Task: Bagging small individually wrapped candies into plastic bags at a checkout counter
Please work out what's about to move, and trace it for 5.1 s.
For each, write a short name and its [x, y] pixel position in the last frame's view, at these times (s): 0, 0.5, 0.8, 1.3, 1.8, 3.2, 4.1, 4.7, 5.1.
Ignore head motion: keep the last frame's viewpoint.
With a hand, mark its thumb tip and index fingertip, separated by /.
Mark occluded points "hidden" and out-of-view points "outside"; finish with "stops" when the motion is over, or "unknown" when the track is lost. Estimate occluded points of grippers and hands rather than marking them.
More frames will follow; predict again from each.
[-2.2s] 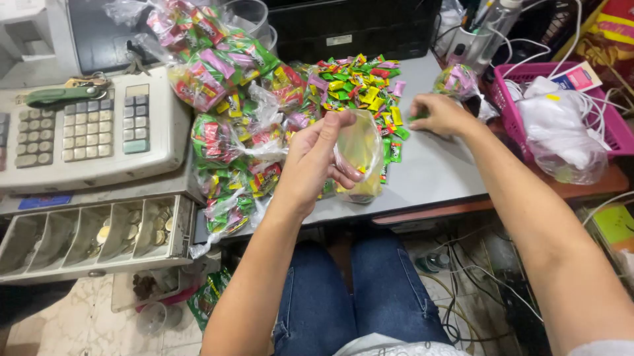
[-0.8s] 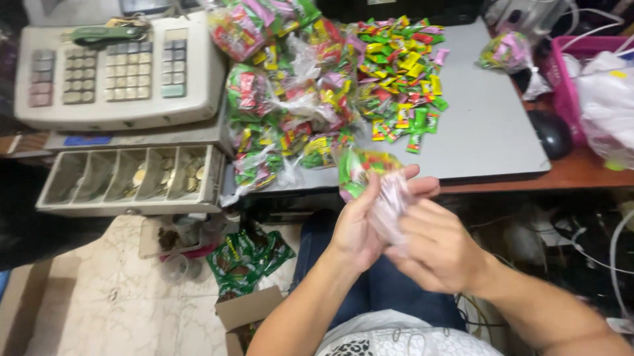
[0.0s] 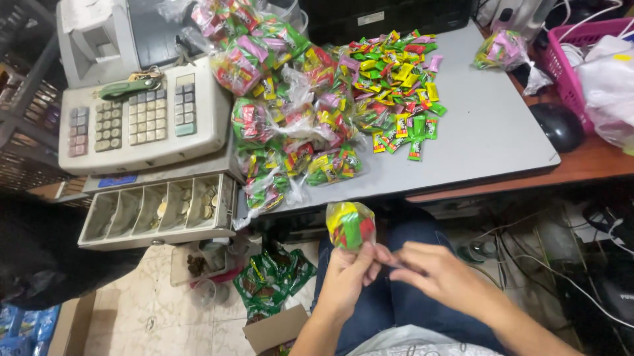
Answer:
small clear bag of mixed candies: [351, 227] [389, 253] [404, 264] [402, 264] [402, 255] [466, 135] [474, 96] stops
left hand: [371, 242]/[387, 259] [373, 250]/[381, 251] [398, 256]/[404, 249] [392, 251]/[396, 242] [397, 256]/[400, 253] [400, 237]/[401, 233] [447, 240]/[449, 236] [583, 207]/[588, 202] [604, 189]/[629, 165]
right hand: [392, 278]/[402, 273] [402, 262]/[398, 261] [408, 249]/[408, 254] [403, 261]/[406, 252] [406, 250]/[404, 248] [457, 149]/[455, 127] [551, 164]/[545, 152] outside outside

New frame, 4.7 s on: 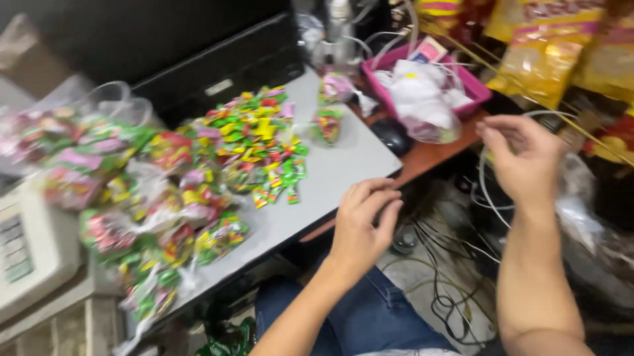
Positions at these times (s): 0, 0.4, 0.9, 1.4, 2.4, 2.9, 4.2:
pack of plastic bags with yellow sticker: [422, 104] [422, 104] [416, 98] [412, 96] stops
left hand: [399, 202]/[401, 197] [426, 174]/[429, 152] [429, 160]/[427, 142] [420, 150]/[417, 119] [424, 151]/[426, 116] [423, 155]/[423, 121] [427, 155]/[432, 128]
right hand: [485, 129]/[488, 121] [440, 131]/[433, 125] [427, 125]/[427, 113] [433, 125]/[431, 114] [427, 113]/[431, 115] [427, 112]/[432, 112] [427, 102]/[433, 95]

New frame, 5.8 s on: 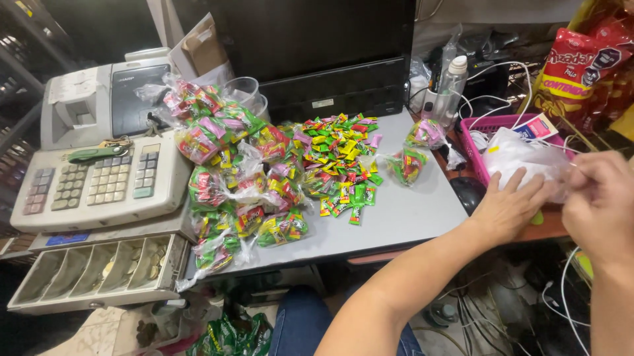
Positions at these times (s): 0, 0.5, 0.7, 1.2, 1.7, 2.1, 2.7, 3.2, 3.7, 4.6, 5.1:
small clear plastic bag: [565, 170] [496, 287] [422, 309] [376, 299] [369, 304] [375, 305] [376, 286] [372, 277] [382, 292] [380, 295] [365, 291]
left hand: [530, 211]/[551, 184] [474, 206]/[481, 200] [426, 287]/[431, 227] [368, 287]/[367, 269] [362, 295]/[353, 275] [332, 283]/[330, 257] [317, 276]/[303, 259] [341, 286]/[316, 272] [379, 307]/[355, 294] [376, 309]/[357, 300] [349, 284]/[341, 282]
right hand: [584, 185]/[572, 184] [534, 255]/[541, 267] [438, 270]/[437, 276] [378, 304]/[386, 306] [378, 315]/[389, 310] [409, 293]/[404, 292] [441, 276]/[453, 262] [411, 287]/[418, 270] [381, 309]/[396, 308] [402, 289]/[414, 291] [381, 315]/[400, 308]

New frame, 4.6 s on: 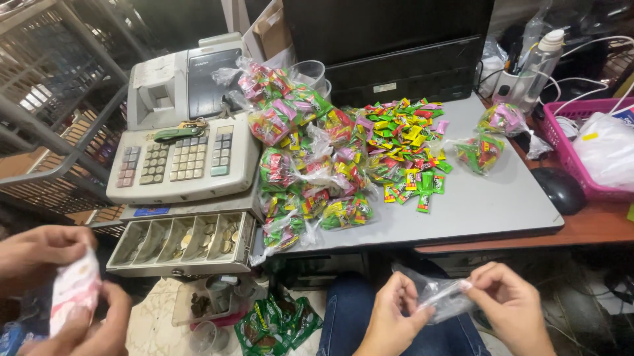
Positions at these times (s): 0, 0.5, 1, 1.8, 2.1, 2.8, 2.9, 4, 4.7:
small clear plastic bag: [438, 295] [420, 290] [429, 302] [417, 296] [426, 300] [417, 283] [420, 278] [413, 271] [428, 176]
left hand: [434, 309]/[414, 298] [403, 281]/[395, 278] [425, 293]/[417, 287] [404, 294]/[393, 279] [423, 302]/[410, 290] [395, 301]/[417, 283] [404, 304]/[419, 289] [385, 267]/[408, 251] [401, 164]/[419, 155]
right hand: [462, 290]/[477, 293] [439, 315]/[459, 310] [441, 290]/[453, 284] [440, 308]/[452, 313] [451, 307]/[430, 286] [434, 313]/[422, 306] [426, 318]/[411, 308] [366, 126]/[363, 114] [421, 132]/[413, 129]

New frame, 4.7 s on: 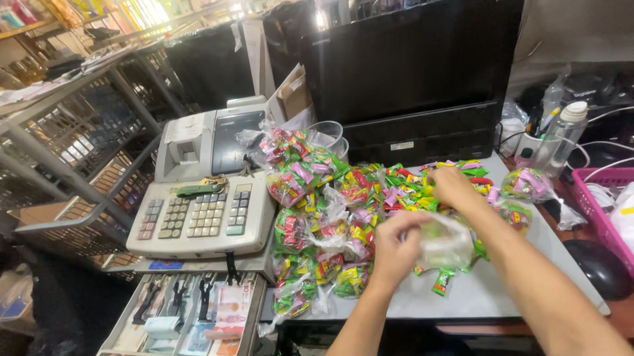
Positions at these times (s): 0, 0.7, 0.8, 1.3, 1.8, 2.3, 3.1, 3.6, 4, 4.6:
small clear plastic bag: [443, 243] [406, 172] [405, 172] [415, 182] [424, 194] [422, 193] [419, 185] [423, 189] [431, 187] [421, 181]
left hand: [414, 228]/[433, 220] [400, 183]/[390, 163] [400, 184]/[391, 163] [401, 188]/[406, 168] [417, 195]/[422, 173] [425, 185]/[423, 177] [412, 192]/[408, 173] [416, 193]/[411, 172] [423, 188]/[412, 164] [414, 184]/[405, 163]
right hand: [436, 187]/[429, 182] [446, 179]/[449, 163] [448, 175]/[451, 161] [448, 176]/[453, 158] [419, 182]/[415, 171] [422, 178]/[424, 169] [431, 183]/[432, 168] [439, 170]/[437, 160] [452, 199]/[455, 192] [453, 177]/[456, 168]

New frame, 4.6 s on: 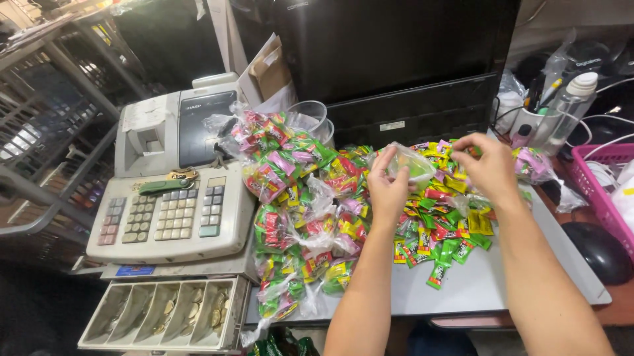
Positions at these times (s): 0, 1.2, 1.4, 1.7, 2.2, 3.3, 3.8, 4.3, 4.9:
small clear plastic bag: [414, 168] [418, 172] [422, 172] [426, 173] [424, 174] [417, 177] [427, 171] [419, 174] [416, 174]
pink wrapped candy: hidden hidden hidden hidden [467, 128] [420, 160] hidden hidden hidden
left hand: [407, 172]/[396, 148] [413, 176]/[412, 152] [414, 180]/[410, 155] [419, 179]/[415, 155] [413, 172]/[403, 151] [414, 175]/[408, 151] [420, 177]/[410, 150] [412, 172]/[401, 149] [415, 173]/[403, 147]
right hand: [448, 161]/[451, 151] [422, 167]/[411, 158] [448, 160]/[452, 143] [453, 184]/[448, 174] [455, 141]/[463, 126] [424, 165]/[416, 156] [437, 190]/[446, 171] [452, 169]/[449, 157] [425, 162]/[427, 148]

